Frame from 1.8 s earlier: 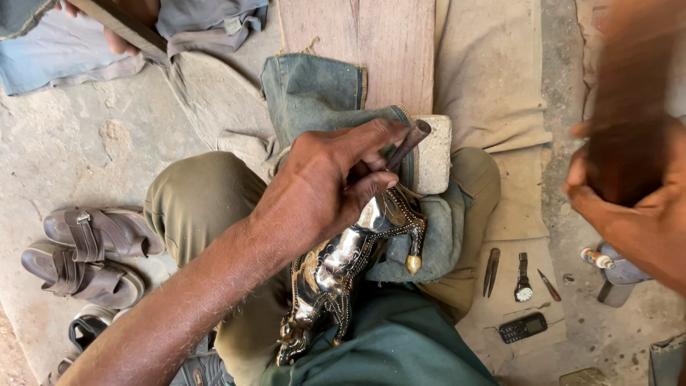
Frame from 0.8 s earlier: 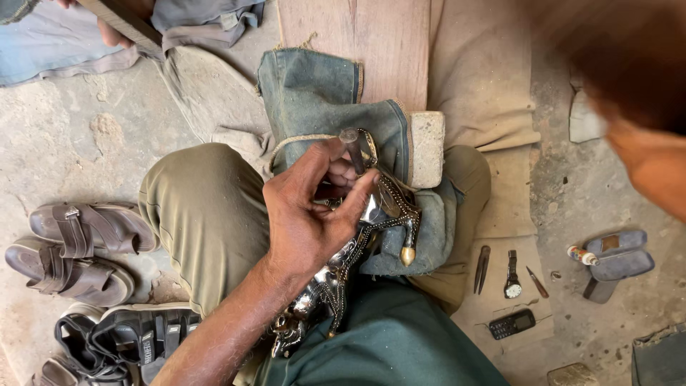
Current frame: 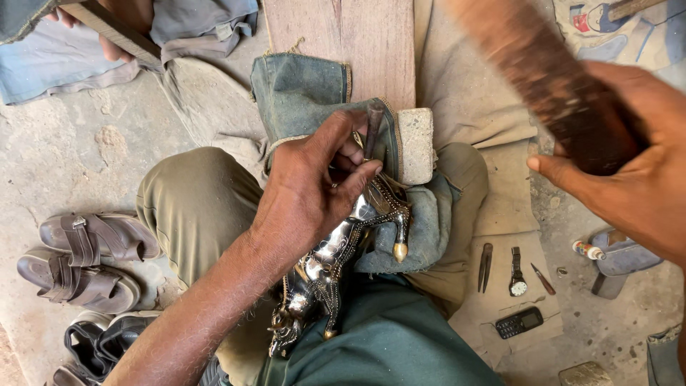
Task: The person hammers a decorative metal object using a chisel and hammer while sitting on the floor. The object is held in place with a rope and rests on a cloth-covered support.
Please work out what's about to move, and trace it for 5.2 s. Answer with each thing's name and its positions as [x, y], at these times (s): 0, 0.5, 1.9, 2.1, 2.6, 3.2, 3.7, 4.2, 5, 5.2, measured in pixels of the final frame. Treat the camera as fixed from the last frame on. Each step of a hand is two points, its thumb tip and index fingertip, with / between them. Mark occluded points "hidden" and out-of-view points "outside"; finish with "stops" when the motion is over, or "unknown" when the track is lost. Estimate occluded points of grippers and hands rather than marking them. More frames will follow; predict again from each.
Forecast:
small metal chisel: [372, 133] [415, 156] [391, 150] [387, 143] [388, 156] [338, 154] [332, 158] [359, 141] [401, 147] [409, 155]
flat wooden mallet stick: [547, 75] [533, 155] [596, 250] [548, 179] [561, 120] [432, 70] [485, 85] [569, 67] [529, 124] [527, 162]
left hand: [377, 171]/[366, 130] [393, 173]/[420, 142] [380, 173]/[388, 146] [372, 177]/[384, 137] [372, 178]/[386, 141] [356, 184]/[332, 145] [356, 181]/[332, 146] [373, 175]/[356, 129] [386, 177]/[401, 134] [386, 183]/[406, 145]
right hand: [540, 165]/[553, 98] [514, 225]/[534, 174] [529, 260]/[579, 228] [510, 244]/[542, 192] [544, 206]/[555, 169] [519, 121]/[495, 63] [533, 111]/[536, 34] [548, 136]/[565, 116] [554, 205]/[550, 156] [538, 227]/[546, 184]

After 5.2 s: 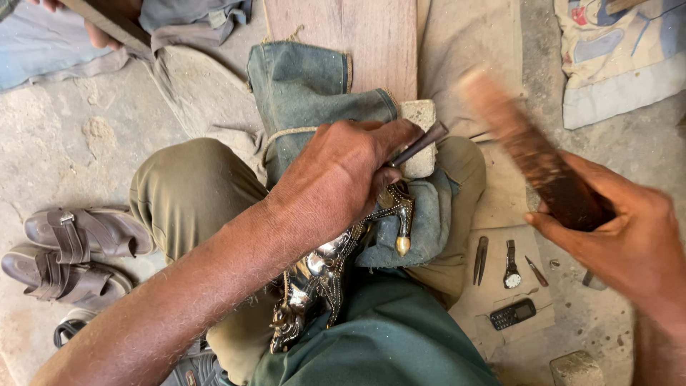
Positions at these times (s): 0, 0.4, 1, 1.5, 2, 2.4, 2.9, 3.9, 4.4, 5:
small metal chisel: [417, 146] [427, 171] [421, 192] [418, 221] [399, 164] [389, 163] [353, 154] [395, 150] [411, 164] [430, 207]
flat wooden mallet stick: [533, 153] [508, 203] [575, 243] [491, 255] [552, 190] [662, 112] [456, 85] [657, 157] [511, 165] [607, 230]
left hand: [393, 174]/[414, 135] [400, 173]/[441, 149] [389, 206]/[436, 178] [380, 190]/[427, 201] [380, 193]/[396, 151] [379, 191]/[391, 149] [365, 186]/[343, 143] [388, 185]/[391, 139] [396, 185]/[412, 145] [386, 191]/[437, 189]
right hand: [543, 219]/[551, 175] [494, 255]/[516, 221] [493, 277]/[517, 263] [472, 282]/[493, 274] [530, 256]/[559, 220] [559, 201]/[564, 149] [535, 139]/[502, 67] [572, 153]/[575, 127] [542, 222]/[555, 196] [504, 265]/[518, 260]

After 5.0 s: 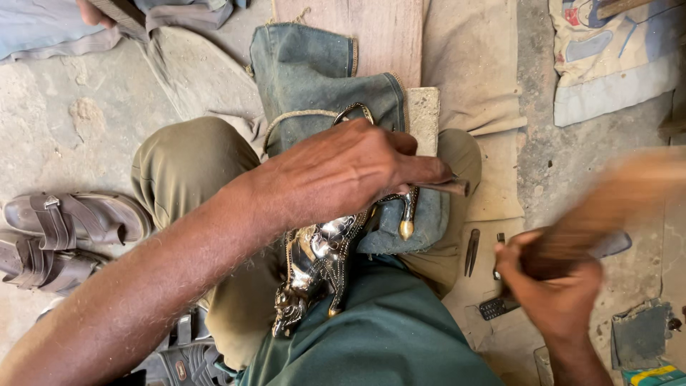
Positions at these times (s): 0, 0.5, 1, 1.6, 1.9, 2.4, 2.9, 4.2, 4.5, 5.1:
small metal chisel: [439, 186] [428, 162] [417, 155] [391, 148] [359, 143] [344, 162] [408, 160] [438, 218] [339, 152] [331, 155]
flat wooden mallet stick: [600, 212] [591, 226] [620, 174] [578, 84] [463, 103] [443, 56] [651, 184] [507, 267] [606, 212] [427, 57]
left hand: [397, 169]/[446, 168] [413, 180]/[438, 154] [401, 178]/[422, 140] [385, 173]/[388, 132] [373, 174]/[352, 134] [367, 178]/[344, 159] [397, 185]/[401, 153] [411, 188]/[439, 196] [363, 173]/[340, 158] [360, 172]/[335, 160]
right hand: [502, 247]/[516, 242] [503, 252]/[523, 235] [553, 218]/[574, 204] [575, 154]/[581, 114] [588, 133]/[557, 89] [578, 140]/[531, 73] [574, 183]/[616, 127] [466, 252]/[493, 249] [536, 227]/[575, 181] [541, 88]/[525, 29]

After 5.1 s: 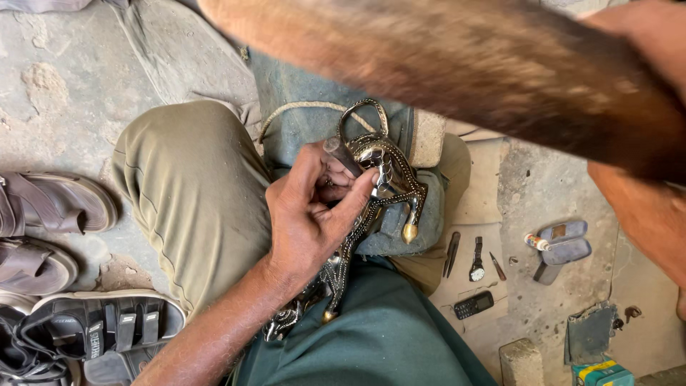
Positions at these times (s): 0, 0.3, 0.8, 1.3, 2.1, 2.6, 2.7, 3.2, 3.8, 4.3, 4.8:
small metal chisel: [344, 159] [358, 162] [414, 173] [420, 180] [374, 155] [353, 169] [347, 159] [401, 168] [446, 173] [444, 191] [440, 215]
flat wooden mallet stick: [461, 70] [460, 58] [636, 224] [631, 198] [504, 126] [486, 138] [464, 60] [651, 167] [610, 204] [590, 223] [592, 289]
left hand: [372, 178]/[348, 164] [379, 182]/[360, 160] [403, 198]/[420, 160] [406, 201]/[435, 163] [379, 186]/[367, 141] [372, 185]/[350, 161] [370, 186]/[348, 162] [400, 193]/[404, 158] [410, 190]/[448, 161] [403, 183]/[447, 179] [402, 194]/[445, 201]
right hand: [571, 114]/[569, 56] [579, 119]/[586, 75] [567, 235]/[600, 183] [546, 244]/[573, 217] [558, 171]/[546, 138] [552, 135]/[539, 103] [552, 130]/[541, 101] [605, 165]/[608, 143] [522, 241]/[537, 225] [502, 251]/[513, 242] [513, 260]/[528, 262]

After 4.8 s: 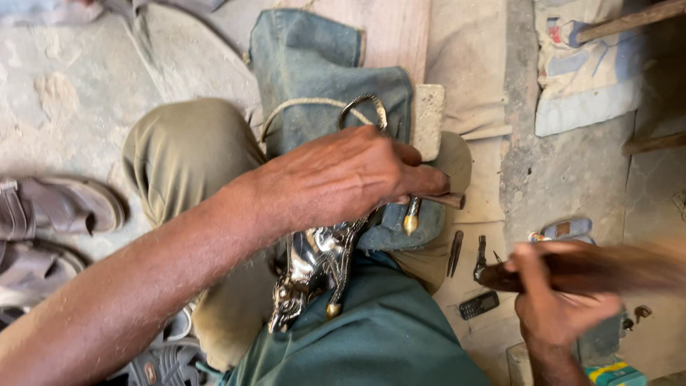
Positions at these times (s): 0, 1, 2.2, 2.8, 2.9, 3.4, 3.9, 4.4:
small metal chisel: [439, 197] [327, 151] [374, 139] [426, 174] [426, 175] [428, 187] [397, 145] [367, 148]
flat wooden mallet stick: [595, 270] [462, 62] [685, 135] [572, 217] [520, 219] [624, 231] [637, 152] [495, 109]
left hand: [401, 178]/[444, 184] [358, 165]/[330, 169] [385, 167]/[381, 125] [397, 181]/[436, 155] [396, 178]/[439, 157] [384, 173]/[435, 169] [389, 169]/[397, 134] [373, 170]/[362, 137]
right hand: [515, 245]/[531, 246] [569, 93]/[552, 18] [591, 124]/[612, 88] [502, 257]/[529, 240] [499, 261]/[530, 240] [518, 251]/[537, 237] [556, 191]/[588, 166] [566, 168]/[577, 123]

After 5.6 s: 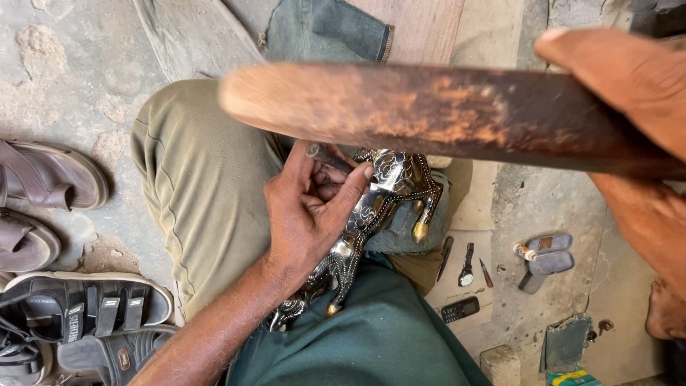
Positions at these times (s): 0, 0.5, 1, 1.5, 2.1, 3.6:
small metal chisel: [330, 159] [342, 161] [381, 159] [420, 159] [412, 156] [455, 147]
flat wooden mallet stick: [450, 110] [400, 90] [668, 79] [649, 221] [603, 128] [527, 209]
left hand: [363, 171]/[343, 157] [372, 172]/[350, 163] [389, 182]/[379, 157] [415, 185]/[423, 142] [408, 184]/[414, 146] [439, 163]/[463, 138]
right hand: [573, 144]/[556, 83] [543, 137]/[522, 66] [556, 157]/[560, 135] [601, 197]/[616, 193] [581, 221]/[573, 192] [483, 247]/[506, 215]

